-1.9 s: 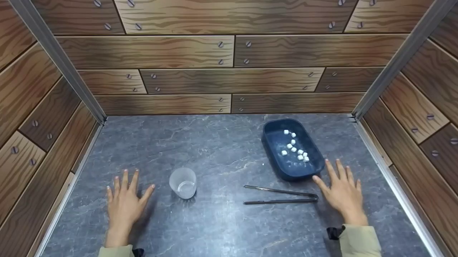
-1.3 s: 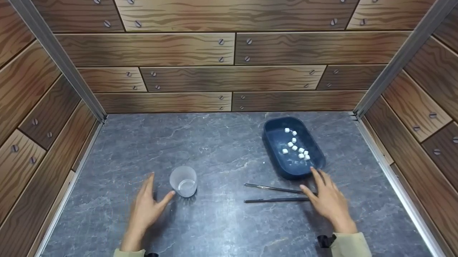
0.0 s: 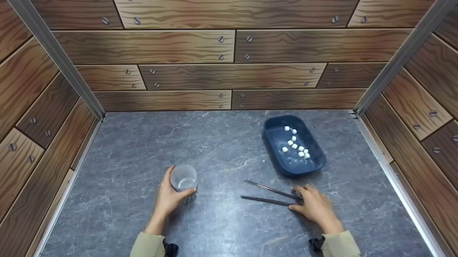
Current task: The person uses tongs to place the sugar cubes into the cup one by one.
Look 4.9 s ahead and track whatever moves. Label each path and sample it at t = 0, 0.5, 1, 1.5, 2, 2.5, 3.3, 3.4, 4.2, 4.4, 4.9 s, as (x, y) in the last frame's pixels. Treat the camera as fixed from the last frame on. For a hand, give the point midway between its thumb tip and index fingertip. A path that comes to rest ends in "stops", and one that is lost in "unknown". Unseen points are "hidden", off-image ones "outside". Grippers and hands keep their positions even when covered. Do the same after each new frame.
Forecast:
clear plastic cup: (184, 178) (184, 178) (183, 179) (183, 178) (184, 178) (186, 177) (200, 171) stops
metal tongs: (278, 196) (278, 196) (279, 200) (280, 199) (280, 195) (285, 182) (302, 158) stops
left hand: (192, 179) (194, 180) (194, 180) (194, 180) (193, 180) (197, 179) (210, 172) stops
right hand: (295, 199) (293, 202) (298, 209) (295, 204) (294, 200) (298, 189) (317, 170) stops

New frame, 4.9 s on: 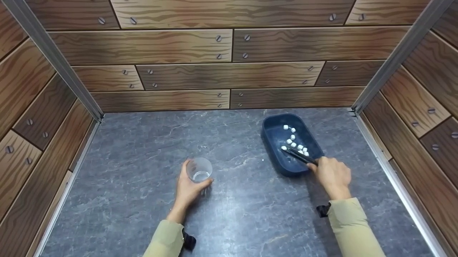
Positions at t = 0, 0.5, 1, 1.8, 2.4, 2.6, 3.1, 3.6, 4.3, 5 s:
metal tongs: (302, 157) (302, 157) (302, 157) (270, 159) (237, 170) (234, 176) (244, 171) (267, 164) (296, 154) (303, 154)
white sugar cube: (284, 148) (284, 148) (283, 145) (248, 146) (210, 160) (203, 174) (200, 178) stops
right hand: (315, 168) (317, 168) (316, 167) (286, 169) (257, 181) (251, 183) (261, 179) (283, 174) (311, 164) (319, 166)

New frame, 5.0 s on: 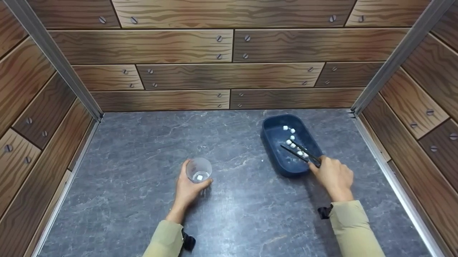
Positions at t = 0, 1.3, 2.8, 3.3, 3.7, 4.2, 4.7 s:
metal tongs: (303, 154) (304, 152) (282, 152) (249, 164) (236, 172) (236, 173) (258, 166)
white sugar cube: (288, 142) (289, 142) (262, 138) (226, 152) (208, 163) (199, 176) (199, 176)
right hand: (319, 167) (319, 163) (297, 164) (269, 175) (255, 182) (255, 182) (275, 178)

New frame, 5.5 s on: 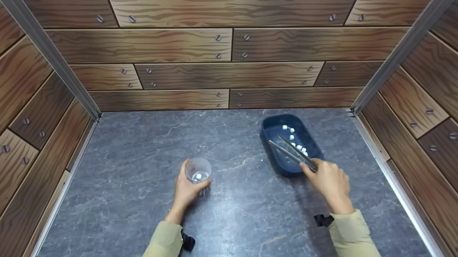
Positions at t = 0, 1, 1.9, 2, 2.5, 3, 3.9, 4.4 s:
metal tongs: (295, 154) (303, 152) (305, 155) (305, 155) (304, 154) (303, 154) (293, 153) (265, 160)
white sugar cube: (293, 144) (293, 144) (293, 144) (293, 144) (289, 146) (288, 145) (273, 140) (242, 147)
right hand: (310, 164) (320, 167) (320, 166) (320, 166) (319, 166) (320, 165) (307, 164) (283, 174)

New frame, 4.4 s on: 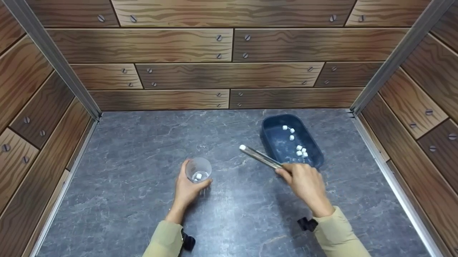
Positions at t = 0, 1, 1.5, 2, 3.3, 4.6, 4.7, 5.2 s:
metal tongs: (266, 160) (237, 171) (257, 164) (281, 155) (303, 150) stops
white sugar cube: (243, 147) (193, 177) stops
right hand: (283, 173) (255, 181) (274, 174) (296, 165) (319, 163) stops

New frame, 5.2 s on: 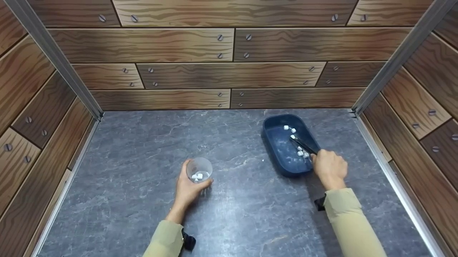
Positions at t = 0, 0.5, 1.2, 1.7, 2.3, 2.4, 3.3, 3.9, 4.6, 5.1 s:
metal tongs: (306, 147) (302, 149) (279, 155) (244, 169) (237, 171) (240, 170) (285, 160) (301, 159) (308, 160) (310, 160)
white sugar cube: (293, 136) (287, 136) (261, 141) (219, 156) (206, 175) (203, 178) (203, 178) hidden hidden hidden
right hand: (321, 160) (317, 162) (295, 166) (263, 181) (255, 179) (258, 179) (300, 171) (315, 169) (325, 175) (327, 174)

